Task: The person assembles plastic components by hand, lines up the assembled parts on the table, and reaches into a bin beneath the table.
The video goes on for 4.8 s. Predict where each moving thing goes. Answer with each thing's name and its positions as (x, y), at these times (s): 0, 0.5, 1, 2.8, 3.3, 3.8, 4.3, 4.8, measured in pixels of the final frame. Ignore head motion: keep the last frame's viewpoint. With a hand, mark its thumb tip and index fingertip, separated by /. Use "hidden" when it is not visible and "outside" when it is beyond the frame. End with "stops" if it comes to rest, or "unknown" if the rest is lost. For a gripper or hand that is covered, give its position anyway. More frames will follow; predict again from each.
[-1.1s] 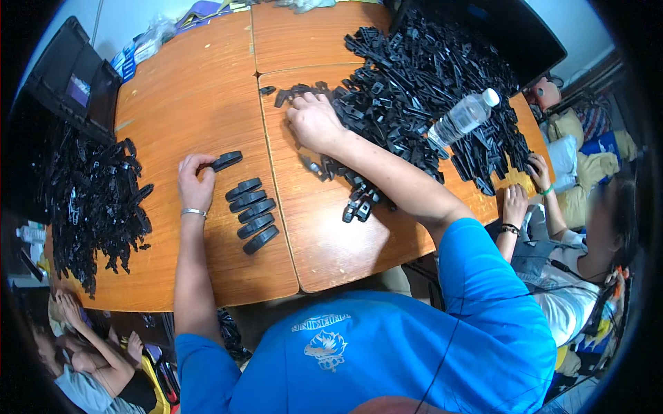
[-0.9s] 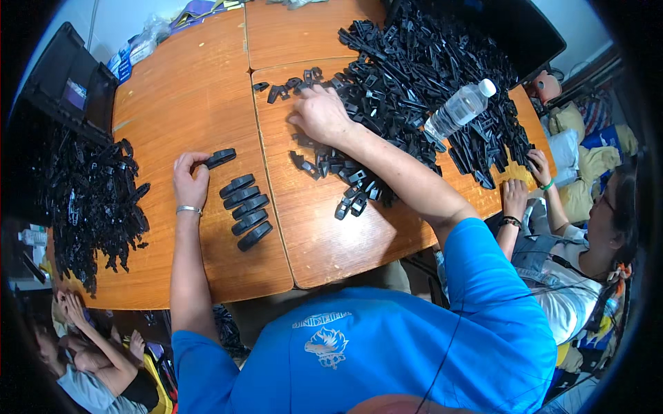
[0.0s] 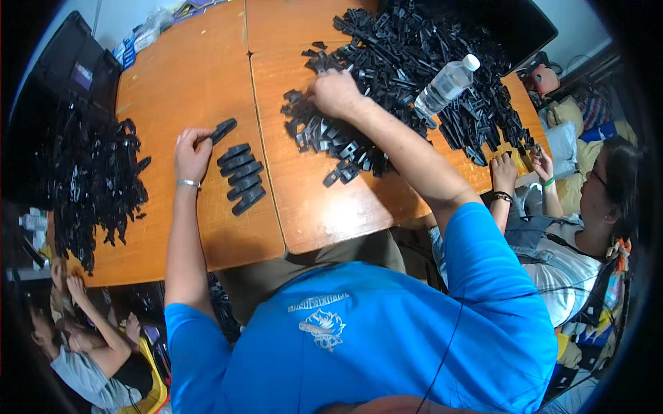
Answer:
row of assembled black plastic clips: (241, 174) (245, 171) (237, 197) hidden hidden hidden hidden hidden
left hand: (206, 142)/(207, 137) (237, 154)/(223, 130) (251, 216)/(217, 181) unknown
right hand: (317, 95)/(319, 90) (288, 118)/(293, 105) (223, 175)/(216, 162) (313, 258)/(304, 253) (325, 246)/(313, 242) (333, 226)/(323, 221) (394, 259)/(391, 254) (501, 167)/(506, 158)

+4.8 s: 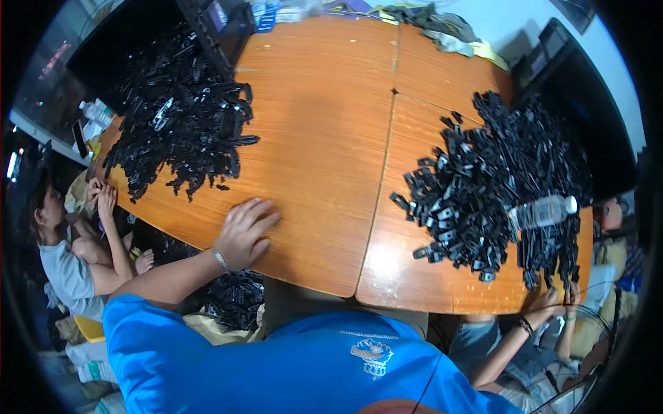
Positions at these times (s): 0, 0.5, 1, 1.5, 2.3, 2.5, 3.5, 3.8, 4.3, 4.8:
black plastic bin of parts: (233, 297) (233, 297) (233, 297) (224, 290) (242, 309) (239, 320) (212, 338) (221, 330) (211, 327) (218, 316)
pale yellow woven sack: (220, 330) (220, 330) (220, 330) (220, 330) (221, 371) (217, 381) (197, 387) (197, 381) (186, 380) (183, 367)
left hand: (263, 242)/(274, 216) (264, 240)/(278, 214) (261, 232)/(273, 211) (270, 318)/(262, 304) (281, 369)/(280, 366) (269, 377)/(267, 373) (279, 323)/(277, 312) (282, 331)/(282, 317) (268, 327)/(273, 319) (264, 323)/(267, 315)
right hand: (545, 293)/(552, 288) (558, 305)/(564, 301) (549, 286)/(551, 280) (543, 299)/(548, 295) (564, 273)/(566, 265) (561, 279)/(564, 273) (546, 273)/(546, 270) (557, 277)/(557, 273) (548, 288)/(551, 287) (537, 291)/(541, 283)

